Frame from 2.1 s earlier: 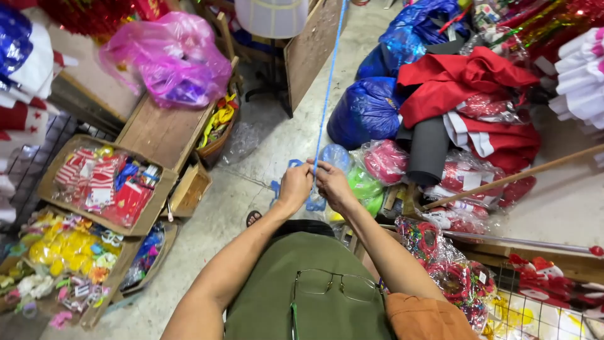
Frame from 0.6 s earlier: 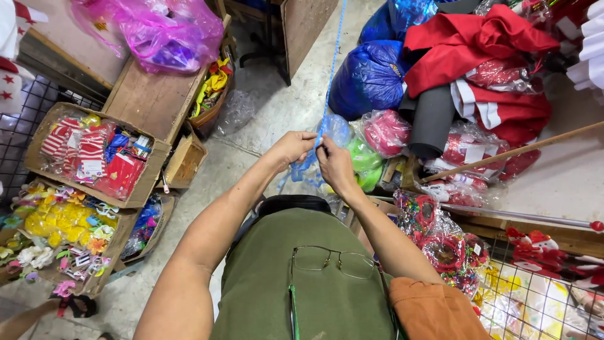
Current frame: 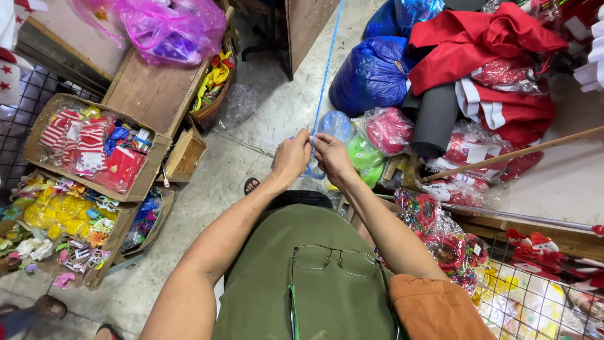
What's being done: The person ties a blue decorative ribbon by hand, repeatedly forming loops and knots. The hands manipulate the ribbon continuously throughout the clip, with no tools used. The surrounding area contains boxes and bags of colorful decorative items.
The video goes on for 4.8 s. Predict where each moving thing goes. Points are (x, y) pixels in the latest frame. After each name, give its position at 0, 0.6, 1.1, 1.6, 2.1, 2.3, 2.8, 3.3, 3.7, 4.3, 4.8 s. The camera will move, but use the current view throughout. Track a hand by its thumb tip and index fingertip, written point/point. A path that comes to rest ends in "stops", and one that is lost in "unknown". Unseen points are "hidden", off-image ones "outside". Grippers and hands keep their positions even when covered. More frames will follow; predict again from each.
blue plastic ribbon: (313, 135) (317, 138) (316, 142) (314, 141) (313, 132) (316, 137) (319, 143) (311, 142) (316, 145) (314, 143) (318, 148)
left hand: (311, 143)/(307, 143) (312, 147)/(312, 145) (318, 145)/(322, 144) (313, 142)/(315, 143) (305, 135)/(301, 137) (310, 145)/(312, 144) (321, 143)/(324, 141) (307, 149)/(310, 150) (317, 146)/(321, 147) (309, 153)/(310, 155) (322, 149)/(324, 145)
right hand: (311, 136)/(309, 135) (315, 140)/(311, 142) (315, 151)/(313, 152) (312, 150)/(311, 155) (317, 139)/(312, 138) (315, 139)/(310, 140) (318, 151)/(314, 159) (308, 143)/(305, 137) (317, 150)/(317, 153) (312, 147)/(307, 140) (316, 152)/(313, 155)

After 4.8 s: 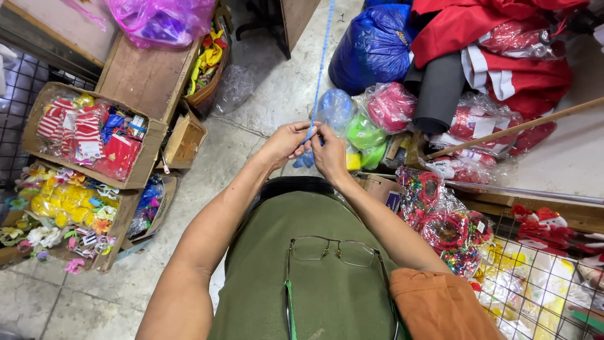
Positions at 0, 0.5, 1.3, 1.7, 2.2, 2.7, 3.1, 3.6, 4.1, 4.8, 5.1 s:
blue plastic ribbon: (311, 127) (313, 127) (310, 129) (316, 133) (323, 137) (323, 137) (318, 140) (301, 140) (304, 137) (301, 141) (299, 137)
left hand: (315, 128)/(318, 125) (307, 137)/(310, 136) (309, 131)/(314, 130) (313, 143)/(315, 143) (325, 136)/(328, 135) (321, 146)/(321, 146) (318, 141)/(322, 141) (296, 149)/(297, 151) (301, 142)/(304, 141) (298, 148)/(295, 147) (295, 141)/(303, 144)
right hand: (309, 132)/(307, 135) (309, 128)/(305, 127) (314, 135)/(316, 136) (314, 133)/(309, 127) (324, 142)/(323, 145) (323, 137)/(317, 134) (318, 146)/(319, 147) (301, 143)/(298, 133) (307, 149)/(309, 150) (305, 143)/(301, 139) (303, 153)/(306, 154)

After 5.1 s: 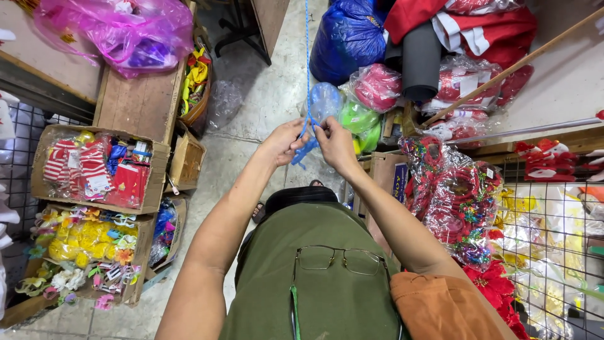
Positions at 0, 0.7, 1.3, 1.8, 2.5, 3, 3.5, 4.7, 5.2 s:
blue plastic ribbon: (309, 116) (288, 132) (286, 133) (290, 116) (315, 119) (318, 123) (315, 129) (312, 122) (320, 125)
left hand: (306, 120)/(313, 123) (273, 105)/(280, 107) (288, 106)/(294, 110) (285, 117)/(286, 118) (316, 122)/(316, 120) (316, 130)/(315, 131) (319, 128)/(322, 130) (306, 129)/(303, 135) (301, 119)/(310, 131)
right hand: (316, 130)/(318, 131) (361, 188)/(363, 189) (345, 155)/(356, 142) (296, 118)/(291, 114) (320, 125)/(320, 123) (318, 124)/(312, 124) (319, 136)/(318, 137) (333, 128)/(325, 125) (322, 137)/(322, 141)

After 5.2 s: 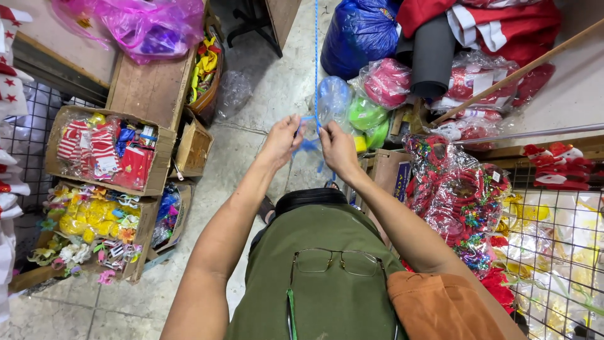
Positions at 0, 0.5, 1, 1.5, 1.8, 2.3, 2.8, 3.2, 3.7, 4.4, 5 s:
blue plastic ribbon: (316, 119) (310, 118) (320, 123) (308, 122) (316, 131) (310, 132) (316, 135) (315, 141) (313, 142) (312, 135) (315, 137)
left hand: (297, 112)/(305, 124) (305, 127)/(304, 132) (302, 119)/(308, 125) (299, 131)/(300, 138) (313, 140)/(310, 140) (310, 132)/(314, 134) (315, 142)/(313, 146) (316, 140)/(319, 138) (312, 149)/(312, 152) (304, 141)/(307, 145) (299, 130)/(305, 140)
right hand: (317, 131)/(318, 135) (327, 124)/(319, 120) (324, 131)/(324, 138) (331, 127)/(322, 124) (316, 132)/(313, 134) (315, 139)/(315, 138) (317, 136)/(313, 136) (315, 146)/(314, 145) (313, 143)/(309, 139) (326, 137)/(320, 141) (319, 147)/(321, 153)

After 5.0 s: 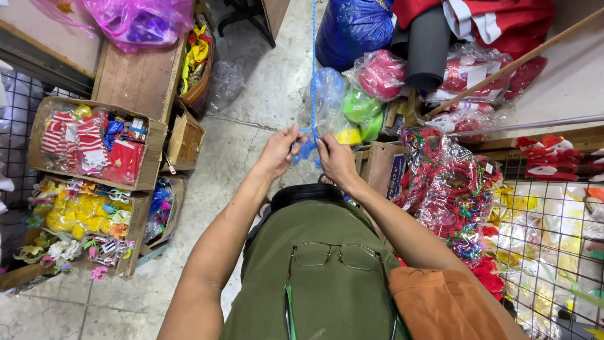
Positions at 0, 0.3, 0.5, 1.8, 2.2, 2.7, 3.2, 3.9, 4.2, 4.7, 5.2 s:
blue plastic ribbon: (312, 130) (307, 137) (304, 131) (288, 141) (312, 137) (317, 142) (322, 144) (319, 151) (319, 145) (312, 143) (320, 144)
left hand: (297, 124)/(302, 134) (310, 140)/(315, 142) (297, 137)/(297, 141) (285, 145)/(285, 149) (297, 130)/(307, 142) (309, 148)/(310, 152) (316, 150)/(321, 150) (317, 159)/(318, 160) (304, 144)/(312, 147) (306, 150)/(306, 157) (300, 143)/(310, 146)
right hand: (317, 141)/(319, 147) (311, 147)/(311, 146) (325, 132)/(315, 132) (286, 145)/(285, 137) (315, 147)/(317, 150) (329, 146)/(321, 142) (326, 154)/(329, 158) (322, 153)/(317, 151) (324, 154)/(324, 158) (329, 149)/(321, 146) (322, 155)/(322, 159)

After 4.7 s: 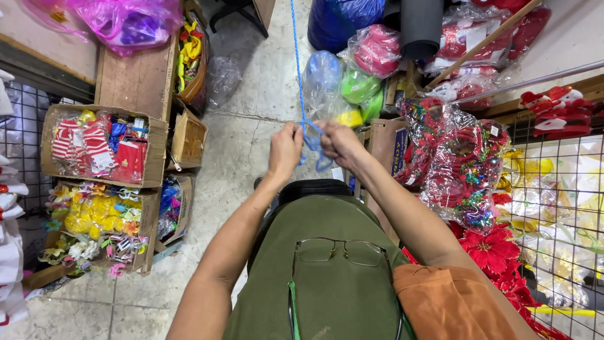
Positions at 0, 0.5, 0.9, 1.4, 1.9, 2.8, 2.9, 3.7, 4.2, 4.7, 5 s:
blue plastic ribbon: (305, 122) (313, 123) (306, 127) (314, 126) (306, 128) (309, 137) (308, 133) (293, 132) (290, 131) (305, 133) (309, 142)
left hand: (299, 129)/(300, 136) (293, 123)/(304, 126) (299, 133)/(302, 136) (294, 123)/(302, 131) (299, 135)/(300, 141) (309, 139)/(311, 137) (308, 136)/(308, 136) (296, 134)/(300, 136) (286, 140)/(284, 144) (289, 130)/(294, 132) (308, 142)/(310, 140)
right hand: (321, 125)/(313, 124) (315, 133)/(317, 138) (322, 128)/(315, 133) (319, 135)/(321, 138) (327, 127)/(319, 128) (311, 147)/(312, 147) (315, 142)/(316, 142) (326, 158)/(329, 128) (300, 137)/(295, 138) (312, 144)/(318, 151) (310, 148)/(315, 153)

